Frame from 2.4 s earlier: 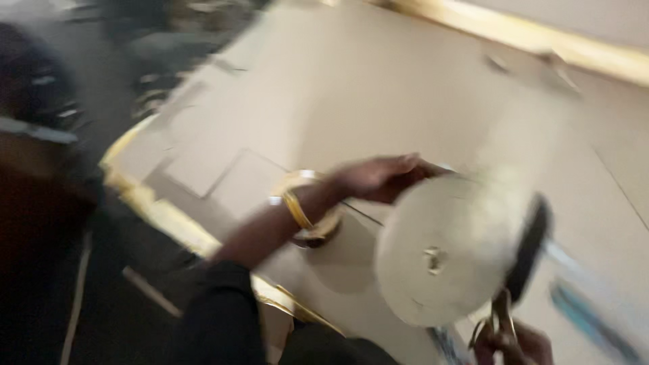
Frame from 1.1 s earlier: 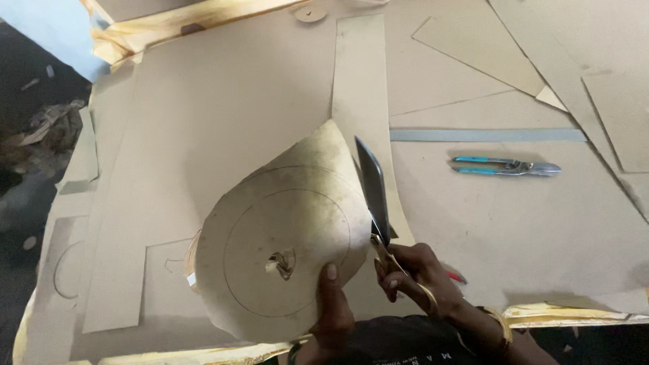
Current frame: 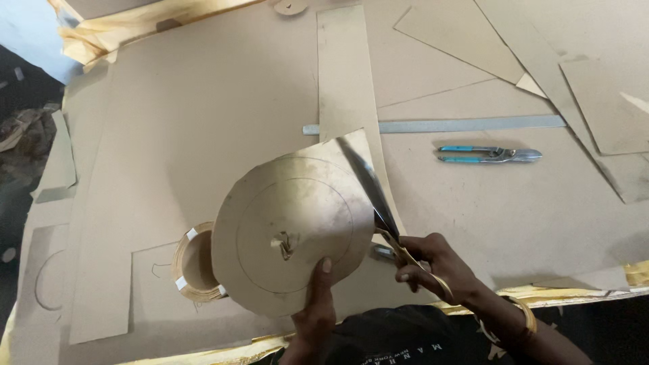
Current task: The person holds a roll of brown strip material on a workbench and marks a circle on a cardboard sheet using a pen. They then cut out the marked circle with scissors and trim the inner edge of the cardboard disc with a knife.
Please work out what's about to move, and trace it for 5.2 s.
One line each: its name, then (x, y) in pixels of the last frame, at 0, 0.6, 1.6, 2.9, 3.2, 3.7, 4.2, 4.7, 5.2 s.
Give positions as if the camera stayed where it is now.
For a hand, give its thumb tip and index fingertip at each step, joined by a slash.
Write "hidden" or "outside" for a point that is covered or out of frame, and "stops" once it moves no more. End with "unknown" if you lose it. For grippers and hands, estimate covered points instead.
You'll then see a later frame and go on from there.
round cardboard disc: (290, 235) (300, 235) (327, 244) (346, 244) (354, 250) (361, 253) (363, 255) (365, 262) (354, 268)
large brass-handled scissors: (385, 221) (391, 216) (414, 224) (428, 218) (434, 217) (441, 218) (440, 220) (434, 222) (418, 227)
left hand: (323, 267)/(313, 248) (332, 269)/(322, 252) (347, 279)/(341, 260) (357, 287)/(358, 279) (361, 290)/(362, 281) (364, 293)/(364, 290) (365, 295)/(366, 286) (364, 301)/(364, 294) (352, 307)/(352, 293)
right hand: (399, 273)/(406, 273) (398, 265)/(409, 269) (423, 267)/(441, 269) (442, 263)/(455, 257) (447, 263)/(464, 253) (460, 267)/(472, 253) (461, 269)/(476, 258) (459, 270)/(486, 258) (436, 265)/(455, 265)

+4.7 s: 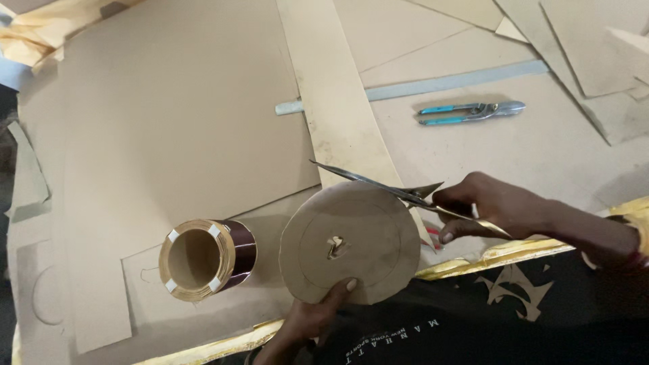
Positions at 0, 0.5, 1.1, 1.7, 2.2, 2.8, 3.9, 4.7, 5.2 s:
round cardboard disc: (347, 243) (337, 250) (327, 273) (107, 326) (121, 301) (147, 286) (124, 303) (135, 301) (125, 282)
large brass-handled scissors: (410, 197) (394, 204) (360, 216) (278, 208) (254, 287) (277, 258) (256, 261) (243, 283) (225, 270)
left hand: (349, 283)/(349, 275) (338, 289)/(338, 275) (329, 316)/(329, 297) (152, 357)/(164, 344) (120, 329)/(111, 309) (133, 317)/(142, 287) (90, 312)/(109, 286) (107, 318)/(120, 279) (109, 312)/(111, 287)
right hand: (437, 244)/(464, 227) (415, 241)/(434, 238) (382, 248)/(375, 239) (286, 259)/(295, 260) (263, 348)/(281, 323) (264, 264)/(267, 249) (252, 275)/(237, 247) (230, 303)/(257, 280) (225, 297)/(256, 280)

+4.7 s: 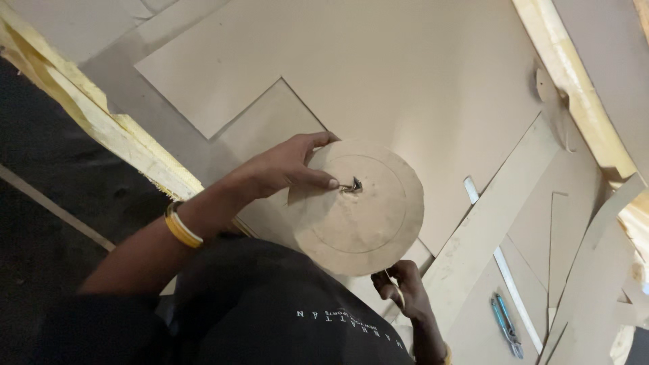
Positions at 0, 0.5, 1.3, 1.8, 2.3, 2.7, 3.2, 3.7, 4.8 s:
round cardboard disc: (357, 203) (356, 170) (351, 222) (357, 233) (346, 239) (373, 182) (382, 183) (382, 187) (372, 196)
large brass-handled scissors: (393, 284) (377, 247) (406, 248) (485, 251) (456, 235) (371, 260) (367, 267) (363, 268) (366, 201)
left hand: (335, 186)/(345, 153) (318, 167)/(318, 135) (309, 225)/(326, 207) (332, 224)/(335, 213) (328, 221)/(316, 204) (341, 169)/(340, 159) (345, 161)/(354, 151) (351, 168)/(354, 151) (347, 188)/(349, 182)
right hand: (387, 294)/(381, 281) (374, 275)/(374, 276) (342, 272)/(355, 259) (399, 250)/(422, 244) (393, 248)/(402, 251) (365, 303)/(357, 294) (368, 297)/(354, 258) (366, 293)/(348, 260) (360, 253)/(343, 236)

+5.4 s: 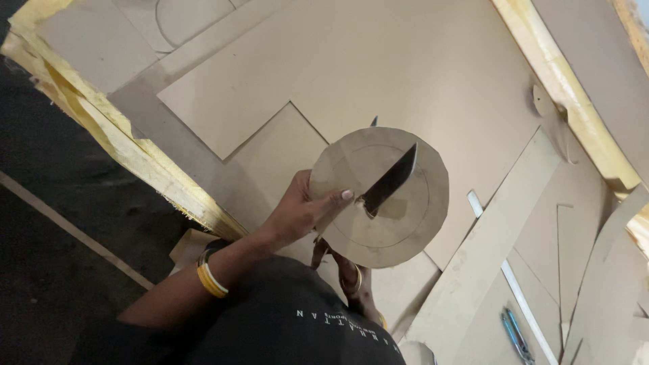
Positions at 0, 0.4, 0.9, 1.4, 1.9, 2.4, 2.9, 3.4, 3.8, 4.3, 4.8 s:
round cardboard disc: (379, 198) (369, 198) (352, 214) (355, 209) (330, 202) (339, 207) (333, 208) (360, 259) (355, 246) (317, 183) (317, 178)
large brass-handled scissors: (370, 205) (365, 198) (348, 217) (352, 213) (331, 200) (333, 210) (324, 202) (335, 234) (322, 230) (299, 194) (292, 201)
left hand: (352, 194)/(358, 196) (344, 200)/(348, 201) (333, 184)/(328, 158) (331, 199)/(322, 164) (295, 177)/(299, 173) (314, 175)/(297, 177) (298, 182)/(277, 189) (327, 224)/(307, 228) (307, 218)/(287, 227) (269, 146)/(256, 152) (281, 134)/(267, 138)
right hand: (341, 249)/(329, 238) (338, 245)/(329, 239) (332, 266)/(321, 267) (321, 253)/(312, 252) (298, 242)/(291, 239) (289, 241)/(282, 238) (289, 243)/(284, 238) (302, 268)/(298, 261) (289, 268)/(286, 259) (254, 227)/(254, 220) (251, 212)/(255, 205)

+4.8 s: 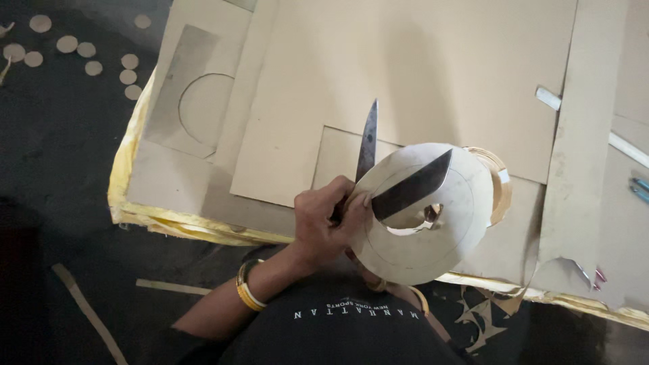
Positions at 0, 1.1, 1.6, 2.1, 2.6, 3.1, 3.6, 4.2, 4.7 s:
round cardboard disc: (419, 213) (438, 193) (437, 188) (430, 200) (434, 191) (440, 191) (432, 193) (427, 190) (435, 188)
large brass-handled scissors: (378, 208) (380, 184) (376, 190) (381, 196) (388, 189) (388, 192) (387, 196) (381, 195) (391, 193)
left hand: (366, 192)/(355, 200) (380, 154)/(361, 151) (359, 161)/(349, 167) (360, 170)/(353, 177) (360, 174)/(354, 183) (376, 165)/(362, 160) (365, 173)/(361, 173) (360, 178)/(356, 179) (391, 156)/(377, 158)
right hand: (352, 236)/(350, 227) (357, 226)/(353, 219) (352, 236)/(348, 233) (345, 232)/(337, 235) (362, 230)/(360, 216) (357, 232)/(352, 227) (361, 231)/(364, 211) (355, 230)/(355, 217) (358, 230)/(353, 215)

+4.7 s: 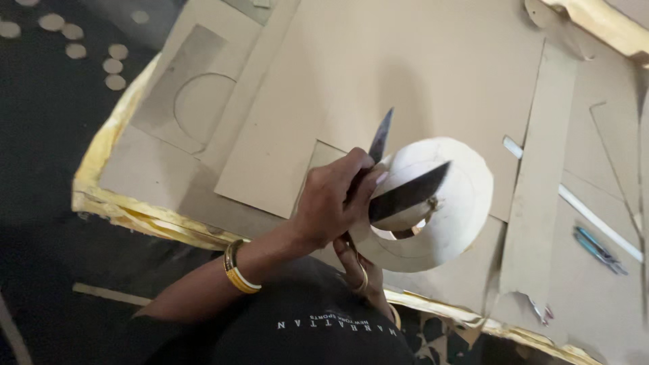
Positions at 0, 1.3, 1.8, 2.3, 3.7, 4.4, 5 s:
left hand: (384, 171)/(371, 172) (363, 183)/(357, 186) (374, 178)/(366, 173) (365, 184)/(361, 182) (359, 180)/(356, 178) (383, 180)/(374, 176) (370, 186)/(364, 186)

